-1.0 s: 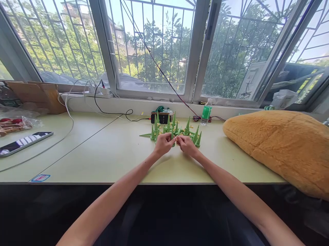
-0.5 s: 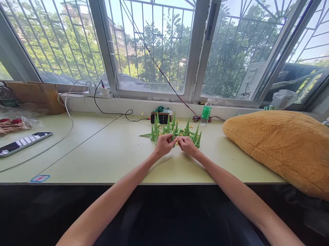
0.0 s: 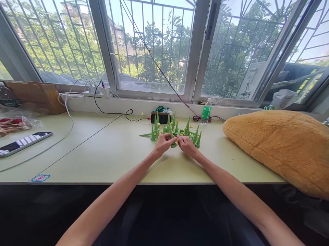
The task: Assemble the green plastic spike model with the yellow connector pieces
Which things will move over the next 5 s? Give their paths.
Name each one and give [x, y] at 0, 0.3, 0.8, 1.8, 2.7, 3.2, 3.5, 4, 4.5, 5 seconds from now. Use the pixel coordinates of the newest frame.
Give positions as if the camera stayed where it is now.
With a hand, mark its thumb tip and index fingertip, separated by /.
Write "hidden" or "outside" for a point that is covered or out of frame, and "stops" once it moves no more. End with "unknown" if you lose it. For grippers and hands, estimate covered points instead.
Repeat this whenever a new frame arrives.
green plastic spike: [171, 137] [172, 138] [173, 138] [173, 137] [169, 138] [169, 136] [168, 135] [164, 134] stops
left hand: [179, 137]/[170, 143] [179, 138]/[171, 143] [178, 140]/[170, 144] [178, 138]/[171, 144] [172, 142]/[170, 144] [171, 141]/[170, 137] [170, 140]/[169, 137] [174, 138]/[172, 139] [174, 144]/[175, 146] [177, 146]/[176, 149]
right hand: [177, 135]/[180, 145] [177, 135]/[182, 146] [177, 136]/[182, 147] [178, 134]/[182, 144] [177, 136]/[181, 143] [177, 137]/[180, 144] [176, 138]/[179, 144] [187, 130]/[186, 133] [195, 126]/[195, 130] [193, 129]/[194, 131]

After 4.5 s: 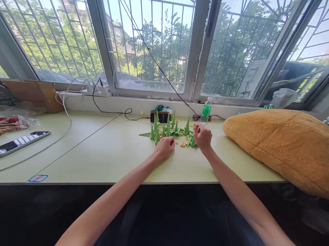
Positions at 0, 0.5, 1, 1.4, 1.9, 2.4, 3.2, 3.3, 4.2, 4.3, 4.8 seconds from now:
green plastic spike: [191, 141] [191, 141] [191, 141] [189, 142] [183, 141] [179, 139] [175, 140] stops
left hand: [174, 143]/[175, 145] [176, 145]/[176, 148] [177, 145]/[177, 149] [177, 145]/[177, 150] [182, 148]/[180, 142] [179, 145]/[176, 147] stops
right hand: [195, 125]/[195, 129] [193, 129]/[194, 130] [192, 130]/[192, 133] [192, 129]/[192, 133] [183, 130]/[186, 138] [180, 132]/[181, 137] [183, 138]/[182, 140] [183, 139]/[181, 139] stops

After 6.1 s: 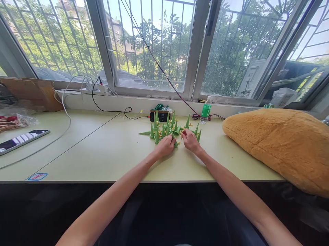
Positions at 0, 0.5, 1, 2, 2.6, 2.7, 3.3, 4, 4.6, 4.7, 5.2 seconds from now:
right hand: [182, 134]/[182, 136] [180, 133]/[180, 135] [180, 133]/[180, 135] [179, 134]/[181, 138] [178, 136]/[181, 140] [178, 136]/[181, 140] [177, 135]/[183, 142] [177, 135]/[181, 142] [177, 134]/[183, 143] [177, 134]/[181, 141] [176, 137]/[177, 137]

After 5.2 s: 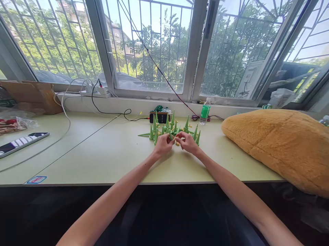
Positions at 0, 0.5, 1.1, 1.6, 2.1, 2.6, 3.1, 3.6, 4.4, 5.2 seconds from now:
right hand: [175, 138]/[176, 138] [176, 137]/[181, 143] [175, 137]/[175, 137] [175, 137]/[177, 141] [177, 135]/[182, 143] [176, 135]/[179, 141] [176, 136]/[176, 136] [177, 134]/[181, 141] [176, 136]/[176, 137] [176, 135]/[177, 140]

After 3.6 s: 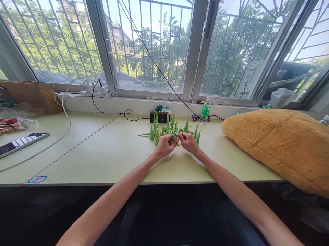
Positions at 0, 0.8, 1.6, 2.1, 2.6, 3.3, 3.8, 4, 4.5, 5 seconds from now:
left hand: [178, 141]/[172, 144] [178, 138]/[171, 143] [178, 138]/[171, 142] [177, 140]/[172, 143] [176, 140]/[177, 141] [175, 132]/[174, 141] [177, 137]/[174, 144] [178, 137]/[174, 142] [172, 129]/[174, 141] [177, 133]/[177, 140]
right hand: [177, 134]/[181, 141] [177, 136]/[176, 137] [177, 135]/[178, 140] [177, 134]/[183, 143] [177, 134]/[181, 143] [180, 132]/[182, 139] stops

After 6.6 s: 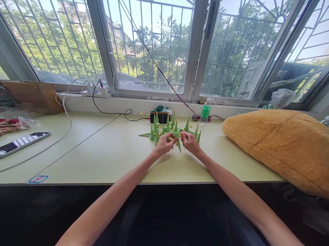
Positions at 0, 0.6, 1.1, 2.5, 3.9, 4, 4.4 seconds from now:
green plastic spike: [178, 142] [178, 131] [177, 135] [178, 132] [178, 140] [177, 139] [178, 135]
left hand: [179, 138]/[175, 141] [177, 134]/[175, 140] [176, 131]/[179, 140] [176, 132]/[177, 143] [180, 139]/[175, 142] [180, 138]/[174, 142] [180, 136]/[175, 142]

